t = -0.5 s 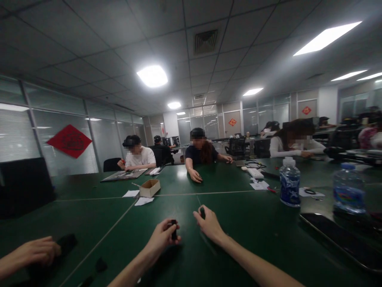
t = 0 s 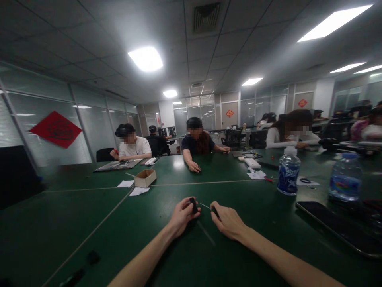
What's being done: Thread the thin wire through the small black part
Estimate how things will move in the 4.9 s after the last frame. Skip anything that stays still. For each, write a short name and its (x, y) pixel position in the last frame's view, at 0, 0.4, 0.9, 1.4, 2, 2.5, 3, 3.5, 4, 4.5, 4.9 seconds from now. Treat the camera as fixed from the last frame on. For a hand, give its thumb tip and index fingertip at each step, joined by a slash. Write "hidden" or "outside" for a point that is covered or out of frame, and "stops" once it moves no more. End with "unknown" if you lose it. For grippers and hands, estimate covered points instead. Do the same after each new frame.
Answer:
small black part: (194, 205) (194, 206) (193, 206) (194, 208) (192, 207) (197, 213) (193, 209) (193, 208) (193, 207) (192, 207) (196, 209)
thin screwdriver with black handle: (212, 209) (210, 215) (211, 216) (211, 216) (209, 215) (216, 202) (211, 218) (209, 217) (209, 215) (210, 213) (213, 207)
left hand: (195, 204)/(195, 199) (194, 205)/(195, 200) (194, 205)/(195, 200) (197, 207)/(196, 203) (195, 204)/(196, 207) (199, 209)/(199, 211) (195, 206)/(196, 205) (197, 206)/(196, 207) (196, 205)/(196, 207) (196, 205)/(196, 206) (200, 208)/(199, 210)
right hand: (213, 213)/(211, 212) (211, 218)/(208, 216) (211, 219)/(208, 218) (211, 220)/(209, 217) (211, 218)/(208, 214) (215, 207)/(212, 208) (210, 219)/(210, 221) (209, 219)/(209, 219) (210, 217)/(210, 216) (210, 216)/(210, 215) (214, 207)/(214, 208)

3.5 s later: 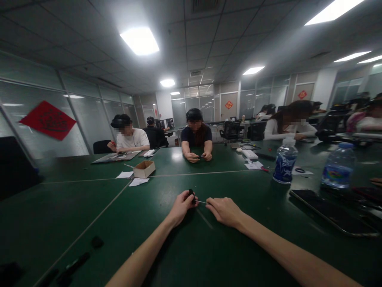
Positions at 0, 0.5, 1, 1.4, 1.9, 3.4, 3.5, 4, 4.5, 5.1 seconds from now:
thin screwdriver with black handle: (207, 203) (208, 202) (209, 200) (211, 195) (209, 202) stops
right hand: (208, 206)/(207, 205) (208, 204)/(208, 203) (208, 203)/(209, 202) (212, 195)/(212, 195) (208, 203)/(209, 202) (209, 201)/(209, 202) (210, 200)/(210, 201) (210, 203)/(209, 204) stops

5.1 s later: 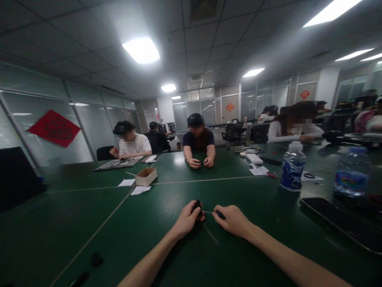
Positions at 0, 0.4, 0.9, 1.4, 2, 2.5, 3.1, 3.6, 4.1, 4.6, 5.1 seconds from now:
right hand: (213, 213)/(213, 216) (213, 214)/(213, 218) (213, 212)/(213, 213) (213, 212)/(211, 208) (214, 212)/(211, 208) (215, 214)/(211, 209) (213, 215)/(210, 212) stops

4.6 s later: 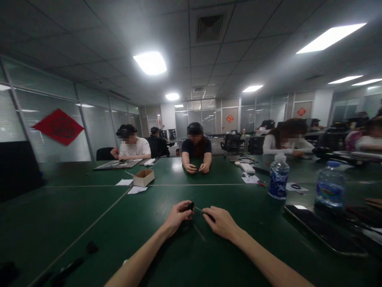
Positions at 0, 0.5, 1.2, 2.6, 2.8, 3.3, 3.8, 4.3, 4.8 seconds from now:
right hand: (205, 213)/(202, 212) (204, 213)/(201, 212) (204, 212)/(201, 211) (206, 216)/(203, 215) (207, 217)/(204, 217) (205, 216)/(203, 217) (205, 215)/(202, 215) (205, 215)/(203, 215) (205, 219)/(203, 221)

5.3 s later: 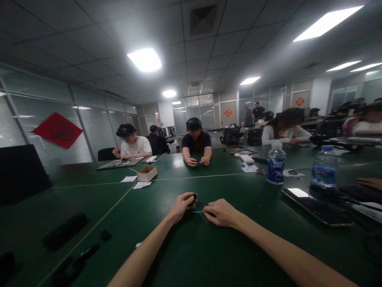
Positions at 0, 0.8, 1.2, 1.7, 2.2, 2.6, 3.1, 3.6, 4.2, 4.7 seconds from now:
small black part: (194, 199) (194, 200) (194, 200) (195, 199) (192, 207) (190, 206) (191, 207) (190, 206) (190, 208) (190, 204)
thin screwdriver with black handle: (205, 212) (207, 202) (207, 202) (207, 203) (204, 210) (200, 211) (203, 211) (205, 206) stops
left hand: (196, 197)/(198, 196) (194, 201)/(198, 196) (194, 202)/(199, 196) (197, 198)/(199, 197) (196, 200)/(197, 205) (193, 201)/(197, 205) (196, 206)/(197, 202) (195, 209)/(195, 201) (193, 208)/(194, 200) (195, 209)/(195, 198)
right hand: (206, 213)/(208, 215) (207, 203)/(205, 204) (207, 204)/(205, 204) (207, 204)/(205, 206) (204, 210)/(203, 213) (203, 212)/(202, 214) (204, 211)/(201, 213) (205, 206)/(203, 209) stops

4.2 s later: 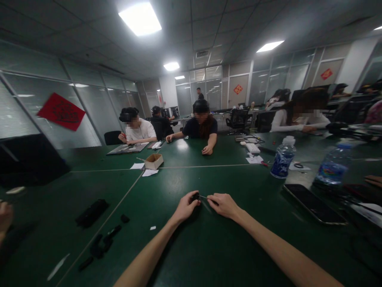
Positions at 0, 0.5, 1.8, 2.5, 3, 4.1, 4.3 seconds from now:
left hand: (198, 200)/(199, 191) (200, 201)/(200, 190) (196, 194)/(199, 193) (199, 200)/(201, 200) (193, 192)/(195, 193) stops

